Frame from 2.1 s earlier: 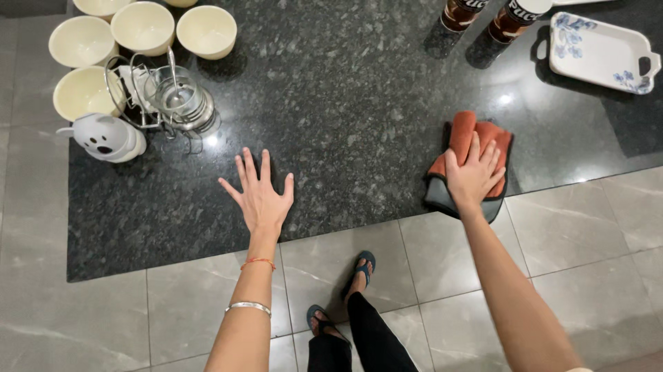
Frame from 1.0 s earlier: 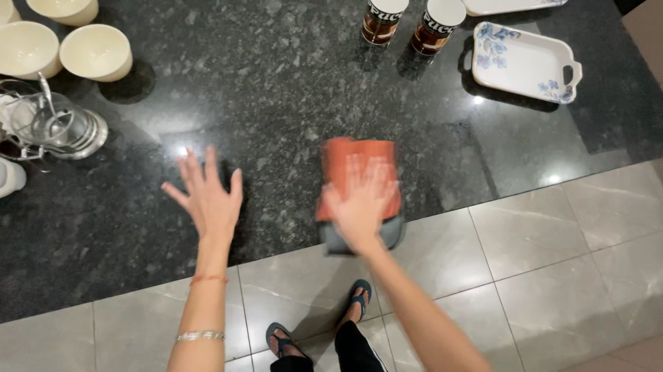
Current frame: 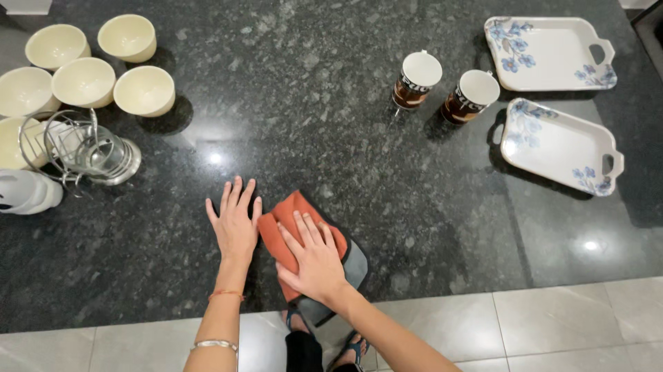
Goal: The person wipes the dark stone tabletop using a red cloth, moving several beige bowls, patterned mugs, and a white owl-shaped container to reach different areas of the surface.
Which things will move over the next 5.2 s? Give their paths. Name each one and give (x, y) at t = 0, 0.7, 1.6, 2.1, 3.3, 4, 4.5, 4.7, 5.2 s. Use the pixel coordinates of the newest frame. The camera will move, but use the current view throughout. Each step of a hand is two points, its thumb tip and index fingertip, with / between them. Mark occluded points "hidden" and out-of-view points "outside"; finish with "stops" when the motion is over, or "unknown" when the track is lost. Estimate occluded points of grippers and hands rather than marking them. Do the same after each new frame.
red and grey cloth: (313, 254) (340, 182) (339, 174) (379, 151) (315, 149) (304, 145) (375, 122) (322, 139) (376, 126)
dark brown patterned mug: (416, 82) (416, 82) (416, 82) (425, 79) (212, 113) (175, 139) (168, 133) (165, 139) (165, 139)
left hand: (258, 200)/(251, 181) (272, 161)/(265, 158) (370, 108)/(354, 77) (434, 99)/(413, 79) (254, 111)/(222, 81) (199, 145)/(198, 129) (203, 134)/(194, 135) (223, 127)/(220, 122) (279, 122)/(255, 98)
right hand: (278, 266)/(281, 224) (315, 192)/(314, 154) (318, 192)/(313, 155) (355, 164)/(352, 129) (292, 161)/(289, 123) (270, 149)/(283, 116) (349, 118)/(364, 91) (290, 139)/(310, 107) (353, 129)/(359, 96)

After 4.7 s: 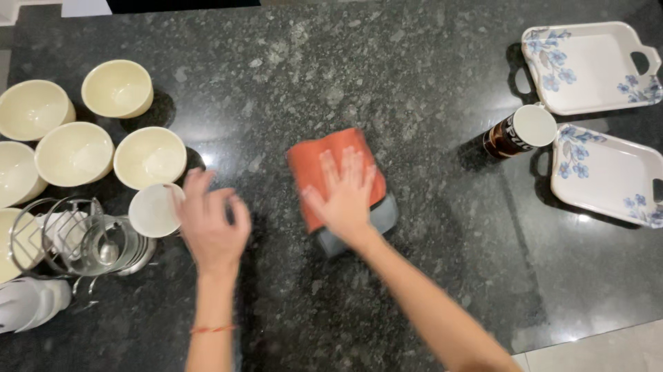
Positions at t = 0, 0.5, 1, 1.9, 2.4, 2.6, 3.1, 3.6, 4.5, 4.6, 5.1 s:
red and grey cloth: (343, 190) (402, 171) (393, 222) (425, 150) (443, 195) (463, 148) (366, 235) (349, 182) (381, 237) (432, 208) (364, 207)
brown and orange patterned mug: (521, 131) (521, 131) (521, 131) (521, 131) (397, 117) (325, 140) (229, 162) (214, 164) (211, 170) stops
left hand: (235, 199)/(231, 195) (292, 171)/(262, 147) (275, 170)/(262, 150) (553, 146)/(537, 86) (422, 121)/(400, 85) (352, 142)/(319, 110) (254, 164)/(220, 134) (238, 161)/(200, 136) (317, 149)/(284, 121) (314, 156)/(281, 129) (297, 154)/(284, 136)
right hand: (307, 193)/(327, 155) (375, 175)/(380, 138) (376, 236)/(362, 200) (406, 168)/(399, 131) (430, 213)/(413, 177) (442, 158)/(440, 125) (348, 254)/(333, 215) (320, 194)/(326, 154) (360, 255)/(356, 211) (404, 220)/(412, 181) (338, 223)/(330, 187)

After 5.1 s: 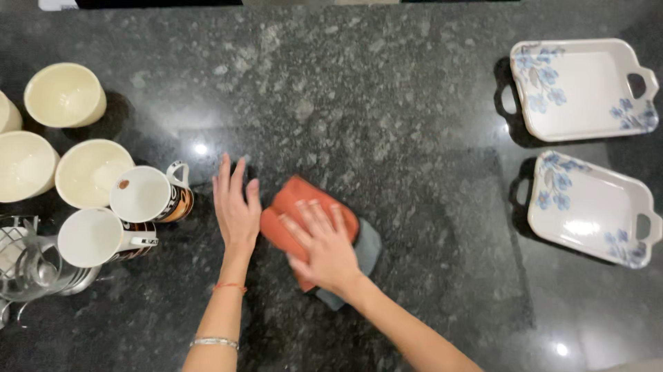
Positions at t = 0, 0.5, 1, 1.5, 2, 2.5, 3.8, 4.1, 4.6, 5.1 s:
red and grey cloth: (319, 240) (394, 138) (365, 151) (367, 142) (290, 103) (380, 94) (230, 61) (310, 44) (305, 52) (396, 54)
left hand: (252, 179)/(241, 159) (266, 184)/(242, 155) (269, 149)/(240, 134) (264, 121)/(236, 97) (249, 92)/(235, 73) (234, 66)/(202, 44) (197, 36)/(175, 21) (199, 38)/(176, 22) (211, 41)/(191, 27) (214, 45)/(197, 35)
right hand: (291, 256)/(284, 217) (354, 134)/(382, 102) (333, 153)/(337, 119) (336, 141)/(349, 105) (261, 96)/(272, 62) (355, 79)/(375, 50) (204, 65)/(199, 28) (286, 35)/(297, 2) (279, 44)/(292, 8) (373, 40)/(390, 11)

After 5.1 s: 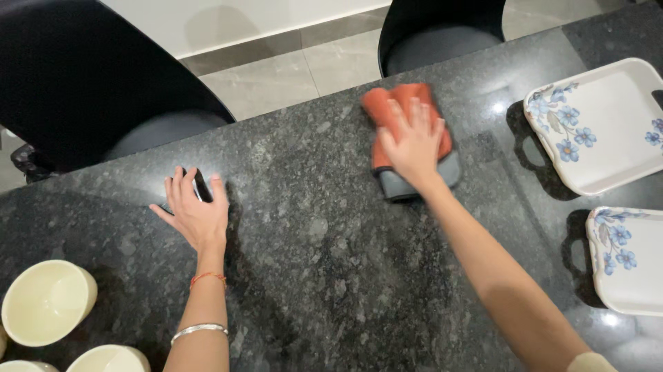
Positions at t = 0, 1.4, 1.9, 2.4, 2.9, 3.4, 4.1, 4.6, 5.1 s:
red and grey cloth: (410, 141) (421, 302) (395, 281) (479, 308) outside (503, 317) (534, 337) outside outside
left hand: (216, 177)/(195, 169) (304, 268)/(282, 246) (320, 304)/(299, 280) (291, 314)/(286, 310) outside outside outside outside outside
right hand: (381, 131)/(393, 99) (404, 316)/(386, 276) (364, 284)/(370, 243) (449, 305)/(452, 268) outside (468, 306)/(488, 272) (493, 327)/(515, 287) outside outside

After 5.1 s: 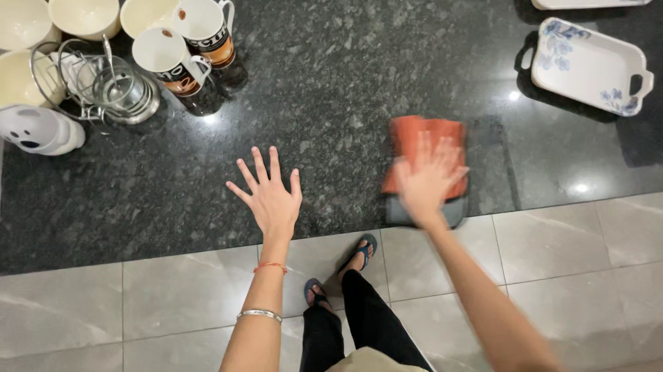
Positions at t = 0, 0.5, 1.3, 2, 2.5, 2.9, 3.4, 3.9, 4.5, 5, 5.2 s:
red and grey cloth: (427, 172) (429, 184) (406, 170) (440, 185) (493, 71) (447, 145) (447, 63) (466, 43) (413, 77) (353, 92) (396, 85)
left hand: (295, 172)/(271, 147) (281, 171)/(271, 148) (319, 151)/(295, 128) (375, 133)/(351, 110) (374, 110)/(352, 106) (397, 67)/(379, 42) (392, 53)/(377, 35) (348, 80)/(322, 51) (321, 75)/(302, 59) (323, 67)/(288, 50) (321, 68)/(286, 50)
right hand: (401, 161)/(427, 131) (404, 185)/(415, 149) (378, 174)/(387, 136) (416, 191)/(426, 151) (463, 73)/(481, 36) (427, 163)/(417, 122) (418, 66)/(433, 25) (438, 55)/(443, 14) (397, 100)/(383, 60) (336, 114)/(323, 72) (383, 109)/(365, 72)

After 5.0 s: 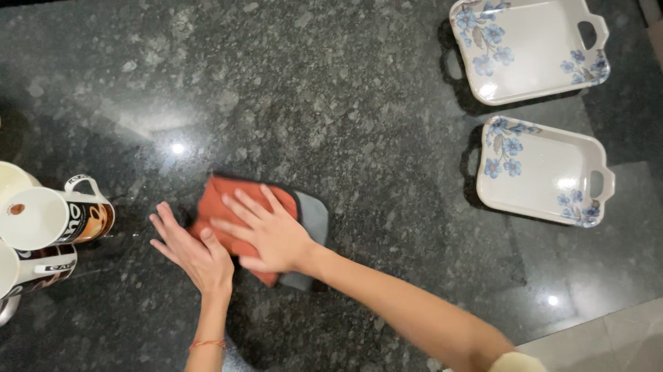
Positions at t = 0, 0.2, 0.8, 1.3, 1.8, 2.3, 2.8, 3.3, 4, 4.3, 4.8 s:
red and grey cloth: (259, 229) (309, 213) (287, 229) (282, 221) (371, 241) (252, 264) (264, 240) (198, 277) (173, 318) (149, 367) (142, 315)
left hand: (207, 225)/(162, 204) (205, 227)/(161, 203) (192, 224)/(181, 210) (193, 240)/(183, 219) (163, 289)/(129, 268) (163, 302)/(133, 277) (147, 304)/(117, 281) (156, 303)/(131, 278) (69, 353)/(63, 332) outside (10, 363)/outside
right hand: (241, 260)/(213, 220) (298, 241)/(267, 208) (275, 258)/(247, 221) (244, 228)/(256, 185) (339, 240)/(352, 204) (210, 266)/(223, 221) (233, 250)/(233, 207) (162, 286)/(168, 241) (121, 328)/(131, 284) outside/(120, 332) (85, 330)/(101, 276)

